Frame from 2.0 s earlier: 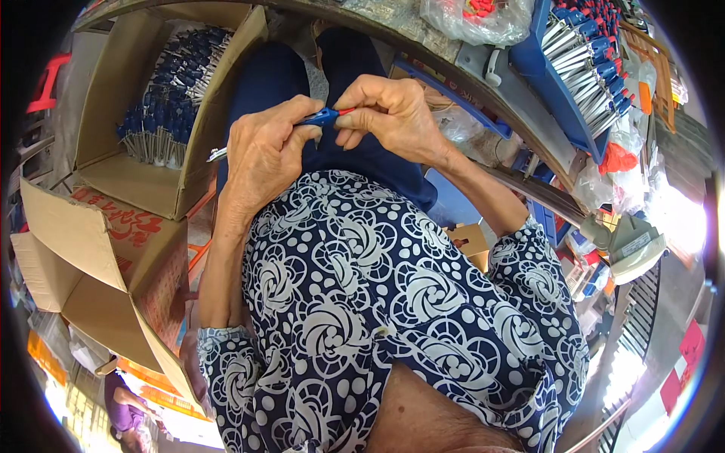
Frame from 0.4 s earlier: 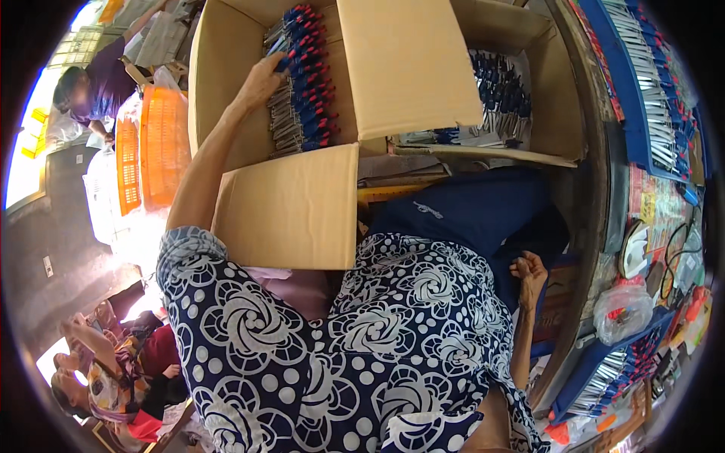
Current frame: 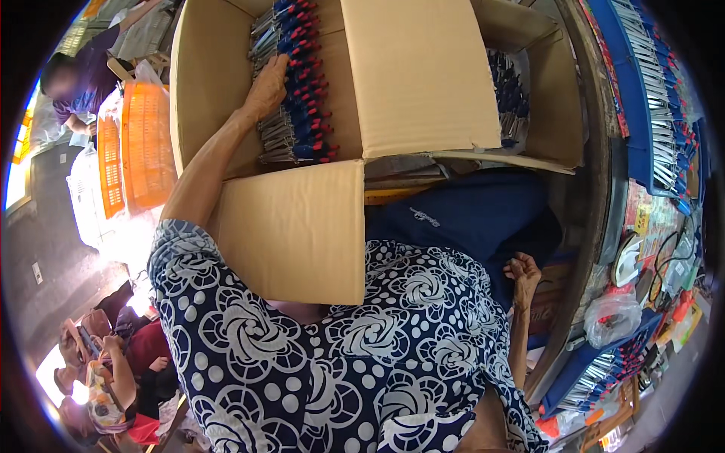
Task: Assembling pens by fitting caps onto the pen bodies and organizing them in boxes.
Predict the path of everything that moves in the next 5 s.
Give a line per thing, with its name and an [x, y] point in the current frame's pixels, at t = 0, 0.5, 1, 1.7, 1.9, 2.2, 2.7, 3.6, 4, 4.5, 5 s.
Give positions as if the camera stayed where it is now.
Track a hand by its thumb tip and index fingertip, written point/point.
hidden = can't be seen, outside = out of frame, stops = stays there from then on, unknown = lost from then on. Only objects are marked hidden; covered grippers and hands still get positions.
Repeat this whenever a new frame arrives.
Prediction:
blue and silver compass pen: hidden hidden hidden hidden hidden hidden hidden [534, 89] [624, 245] [645, 218] [651, 220]
left hand: [280, 77]/[287, 63] [276, 84]/[283, 69] [270, 72]/[268, 59] [535, 49]/[534, 38] [514, 83]/[512, 80] [476, 112]/[474, 105] [482, 116]/[477, 103] [543, 73]/[543, 68] [623, 246]/[628, 241] [624, 238]/[622, 243] [623, 236]/[621, 243]
right hand: [514, 260]/[515, 254] [513, 260]/[514, 255] [512, 259]/[511, 253] [505, 258]/[506, 250] [504, 262]/[504, 255] [500, 271]/[500, 264] [497, 277]/[497, 271] [503, 254]/[507, 246] [503, 245]/[506, 236] [501, 250]/[502, 240] [526, 284]/[527, 275]

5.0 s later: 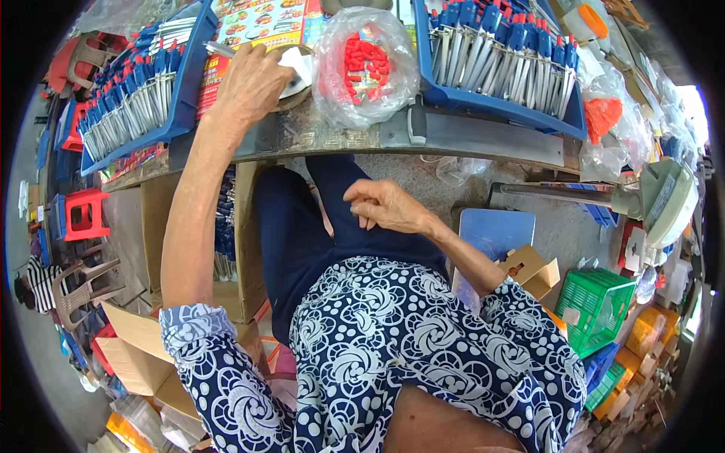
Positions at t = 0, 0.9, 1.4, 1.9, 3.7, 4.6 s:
blue and silver compass pen: [229, 52] [227, 123] [254, 139] [274, 157] [290, 166] [297, 168]
small red cap: hidden hidden [346, 79] [319, 108] [315, 137] [316, 148]
left hand: [268, 79]/[284, 71] [231, 131]/[222, 103] [258, 151]/[252, 126] [279, 168]/[275, 135] [290, 179]/[289, 148] [294, 182]/[293, 155]
right hand: [355, 208]/[348, 204] [360, 75]/[363, 66] [351, 86]/[351, 76] [325, 114]/[319, 100] [322, 134]/[311, 129] [318, 143]/[311, 141]

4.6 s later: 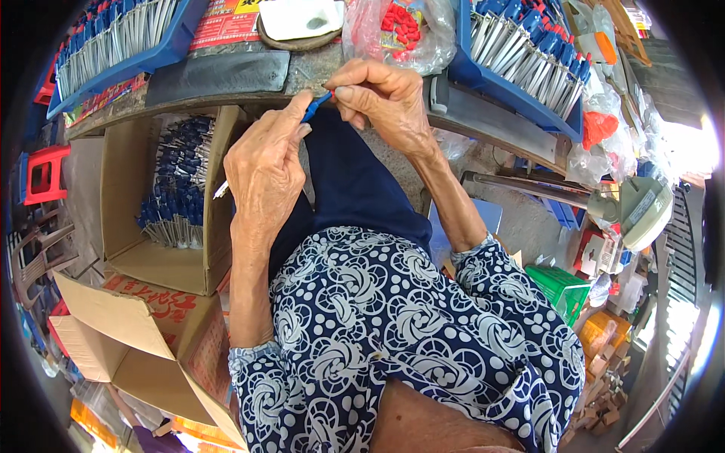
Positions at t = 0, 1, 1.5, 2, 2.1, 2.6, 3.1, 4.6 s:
blue and silver compass pen: [307, 112] [293, 161] [297, 177] [298, 176] [295, 177] [299, 190] [306, 189] [282, 196]
small red cap: [334, 94] [329, 142] [326, 162] [320, 162] [317, 164] [319, 179] [323, 180] [300, 182]
left hand: [299, 129]/[308, 95] [294, 167]/[294, 152] [298, 183]/[295, 171] [301, 182]/[297, 172] [297, 182]/[294, 175] [299, 195]/[296, 190] [305, 196]/[301, 187] [282, 204]/[277, 189]
right hand: [338, 89]/[329, 86] [341, 130]/[327, 133] [333, 154]/[324, 157] [329, 156]/[319, 158] [326, 156]/[315, 157] [321, 179]/[316, 179] [325, 180]/[320, 180] [303, 186]/[298, 183]

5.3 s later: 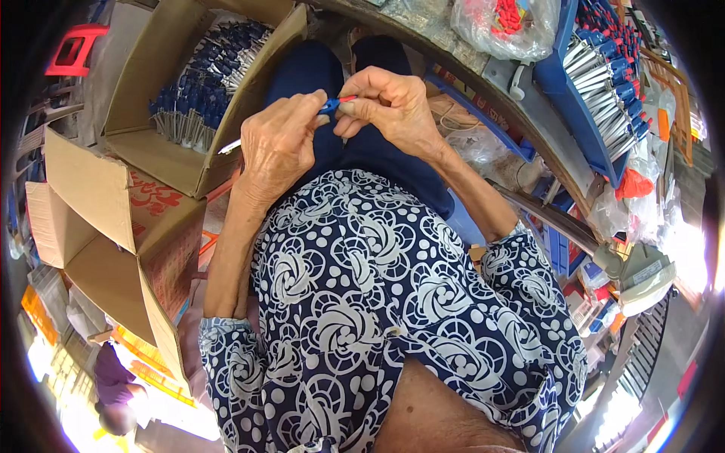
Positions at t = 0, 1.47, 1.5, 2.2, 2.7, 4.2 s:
blue and silver compass pen: [323, 109] [116, 279] [120, 276] [164, 269] [166, 265] hidden
small red cap: [347, 100] [103, 254] [109, 252] [168, 258] [172, 248] hidden
left hand: [317, 115]/[322, 97] [113, 274]/[109, 256] [120, 274]/[116, 256] [170, 280]/[160, 261] [170, 277]/[161, 257] [230, 72]/[231, 75]
right hand: [346, 102]/[342, 100] [309, 97]/[305, 89] [313, 96]/[309, 89] [328, 97]/[332, 93] [344, 101]/[345, 97] [352, 150]/[347, 149]

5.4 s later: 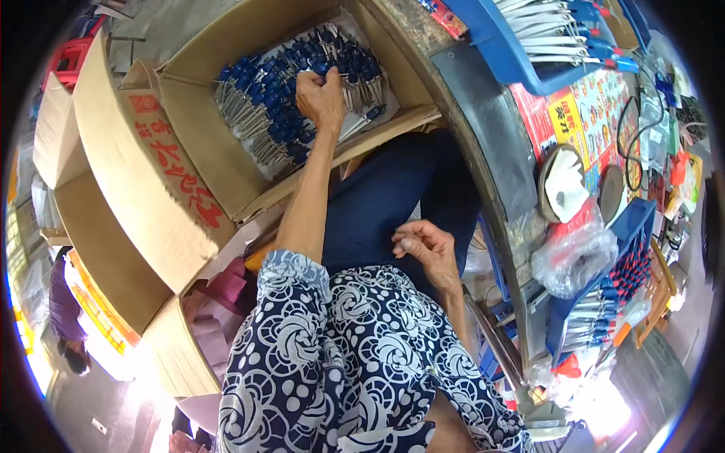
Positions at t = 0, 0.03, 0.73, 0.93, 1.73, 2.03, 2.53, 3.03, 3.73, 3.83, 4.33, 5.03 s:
blue and silver compass pen: [321, 79] [319, 77] [397, 136] [408, 164] [457, 222] [475, 245] [463, 237] [496, 210] [588, 108] [592, 115] [591, 116] [529, 201]
left hand: [331, 70]/[317, 82] [330, 69]/[315, 81] [363, 112]/[372, 121] [395, 137]/[403, 141] [470, 233]/[468, 219] [482, 254]/[477, 238] [467, 246]/[466, 233] [495, 220]/[496, 207] [562, 154]/[556, 152] [561, 160]/[556, 158] [562, 154]/[563, 157] [529, 214]/[537, 191]
right hand: [404, 241]/[398, 235] [403, 243]/[396, 236] [588, 383]/[566, 376] [499, 449]/[480, 435] [494, 439]/[482, 426] [557, 298]/[559, 290] [556, 220]/[557, 211] [552, 214]/[553, 211] [550, 219]/[554, 213] [551, 220]/[553, 214] [552, 216]/[554, 212] [567, 244]/[571, 236]

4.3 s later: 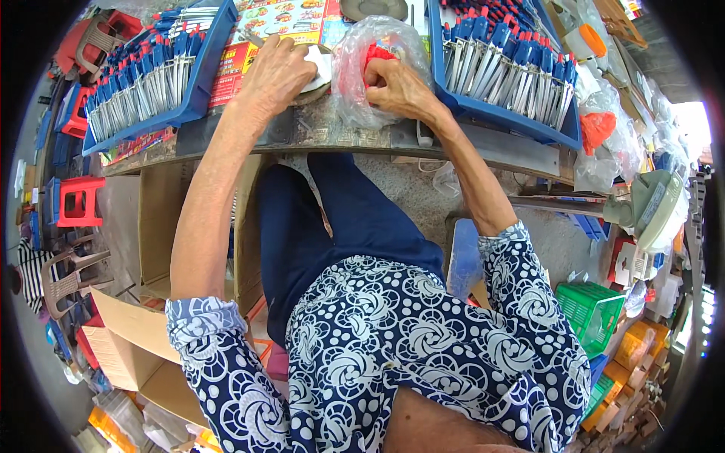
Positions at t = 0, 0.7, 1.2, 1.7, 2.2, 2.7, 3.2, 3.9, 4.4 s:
blue and silver compass pen: [256, 40] [248, 129] [249, 168] [251, 178] [252, 180] [253, 182] [252, 188] [258, 193] [266, 224]
small red cap: hidden [348, 79] [270, 127] [256, 146] [255, 150] [256, 154] [259, 164] [268, 172] [282, 204]
left hand: [293, 69]/[303, 66] [251, 134]/[254, 117] [249, 170]/[256, 157] [250, 182]/[256, 169] [251, 184]/[257, 170] [255, 187]/[258, 172] [255, 195]/[255, 181] [262, 199]/[258, 184] [269, 230]/[264, 214]
right hand: [371, 91]/[377, 87] [346, 87]/[344, 79] [277, 115]/[271, 118] [262, 136]/[256, 135] [259, 140]/[256, 139] [258, 146]/[255, 145] [258, 155]/[258, 155] [265, 166]/[266, 166] [283, 193]/[281, 196]

